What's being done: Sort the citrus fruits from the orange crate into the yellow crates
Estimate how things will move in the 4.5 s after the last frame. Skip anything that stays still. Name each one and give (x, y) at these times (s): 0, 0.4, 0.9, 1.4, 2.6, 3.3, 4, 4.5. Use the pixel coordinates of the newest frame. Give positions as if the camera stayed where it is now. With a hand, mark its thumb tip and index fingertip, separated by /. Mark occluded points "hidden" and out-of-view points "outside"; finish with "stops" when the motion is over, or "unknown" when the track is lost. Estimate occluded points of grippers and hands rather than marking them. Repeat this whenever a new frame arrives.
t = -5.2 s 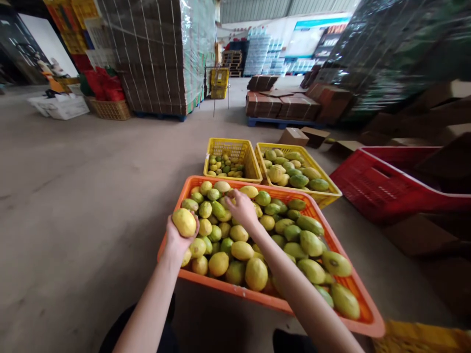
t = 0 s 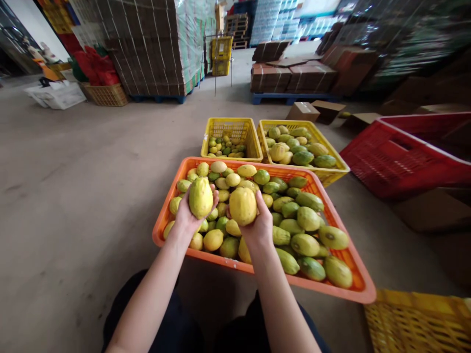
large round yellow citrus: (243, 206) (254, 206) (247, 205) (237, 206) (242, 195) (240, 197) (241, 203) (241, 203)
bumpy yellow-green citrus: (201, 197) (188, 193) (193, 197) (200, 194) (205, 187) (209, 188) (214, 193) (217, 195)
left hand: (195, 185)/(202, 177) (176, 178)/(190, 175) (187, 186)/(195, 180) (191, 189)/(200, 186) (217, 193)/(204, 178) (218, 196)/(206, 186) (212, 199)/(223, 190) (218, 201)/(225, 190)
right hand: (255, 188)/(245, 191) (264, 188)/(252, 189) (255, 193)/(245, 191) (243, 194)/(233, 193) (229, 199)/(254, 185) (228, 202)/(251, 190) (233, 196)/(245, 188) (233, 197)/(242, 190)

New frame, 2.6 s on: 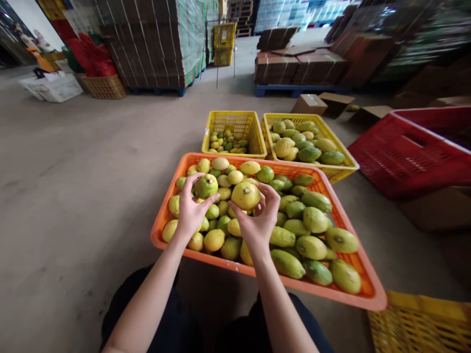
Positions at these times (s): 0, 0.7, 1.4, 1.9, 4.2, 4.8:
large round yellow citrus: (246, 196) (244, 198) (245, 205) (244, 205) hidden (245, 210)
bumpy yellow-green citrus: (206, 186) (210, 189) (215, 193) (219, 196) (210, 202) (209, 209)
left hand: (219, 193)/(204, 177) (220, 197)/(207, 186) (213, 200)/(226, 190) (220, 202)/(227, 190) (205, 181)/(213, 190) (207, 185)/(208, 199)
right hand: (232, 200)/(259, 185) (231, 203)/(256, 191) (237, 198)/(249, 188) (236, 198)/(246, 190) unknown

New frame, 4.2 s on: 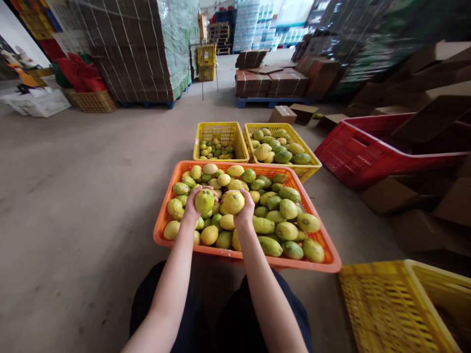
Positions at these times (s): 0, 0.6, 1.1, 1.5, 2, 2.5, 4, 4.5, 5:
large round yellow citrus: hidden (232, 204) (233, 196) (241, 195) (236, 199) (235, 200) (203, 198) (205, 193) (191, 192)
bumpy yellow-green citrus: (205, 200) (204, 205) (205, 191) (203, 191) (205, 195) (205, 196) hidden (226, 196) (220, 208)
left hand: (200, 183)/(206, 190) (201, 186)/(202, 197) (197, 180)/(206, 177) (197, 183)/(204, 175) (199, 186)/(200, 177) (198, 186)/(199, 180) (196, 179)/(201, 184) (195, 179)/(203, 179) (184, 183)/(189, 180)

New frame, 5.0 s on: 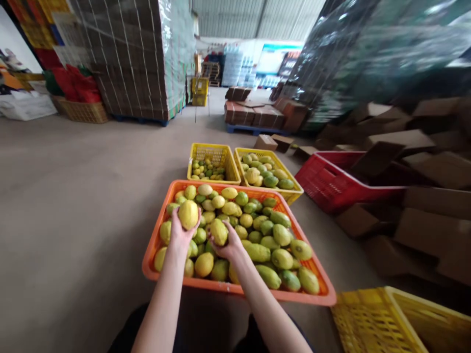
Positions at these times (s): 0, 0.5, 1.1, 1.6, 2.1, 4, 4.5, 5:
large round yellow citrus: (188, 214) (185, 211) (226, 217) hidden hidden hidden hidden hidden
oval ridged yellow citrus: (223, 247) (223, 247) (223, 247) (223, 247) (223, 247) (160, 232) (156, 231) (164, 229)
left hand: (181, 204)/(186, 200) (174, 206)/(180, 200) (226, 209)/(230, 209) unknown
right hand: (222, 207)/(215, 219) (224, 187)/(219, 188) (262, 226)/(257, 226) (273, 229)/(267, 228) (268, 219)/(263, 219) (188, 224)/(196, 223) (193, 235)/(199, 231) (202, 229)/(207, 217)

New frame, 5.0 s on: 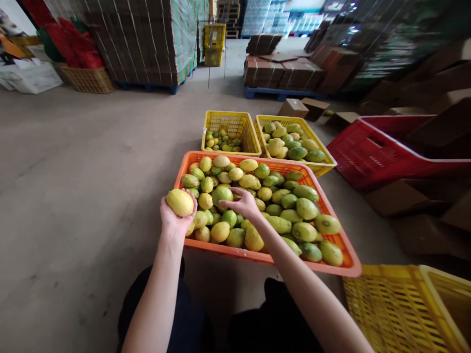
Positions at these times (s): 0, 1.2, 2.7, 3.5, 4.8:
oval ridged yellow citrus: (180, 202) (205, 209) (208, 198) (209, 197) (211, 193)
large round green citrus: (222, 196) (243, 207) (237, 203) (237, 201) (240, 190)
left hand: (171, 194)/(180, 189) (209, 190)/(212, 195) (205, 182)/(218, 193) (206, 182)/(214, 193) (221, 195)/(217, 180)
right hand: (219, 202)/(225, 191) (247, 195)/(241, 198) (249, 181)/(232, 201) (244, 185)/(235, 210) (231, 200)/(243, 182)

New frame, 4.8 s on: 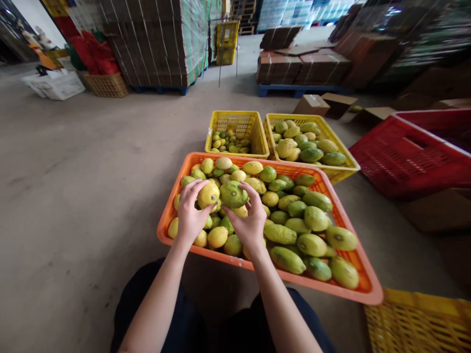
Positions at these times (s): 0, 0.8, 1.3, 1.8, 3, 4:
large round green citrus: (233, 194) (242, 200) (243, 206) (245, 207) (244, 207) (240, 201)
left hand: (214, 199)/(208, 183) (217, 201)/(208, 186) (203, 189)/(212, 190) (196, 187)/(200, 182) (203, 184)/(213, 181) (203, 191)/(209, 183)
right hand: (224, 204)/(237, 186) (239, 200)/(242, 187) (250, 188)/(243, 194) (252, 192)/(248, 190) (253, 199)/(248, 188) (249, 200)/(242, 192)

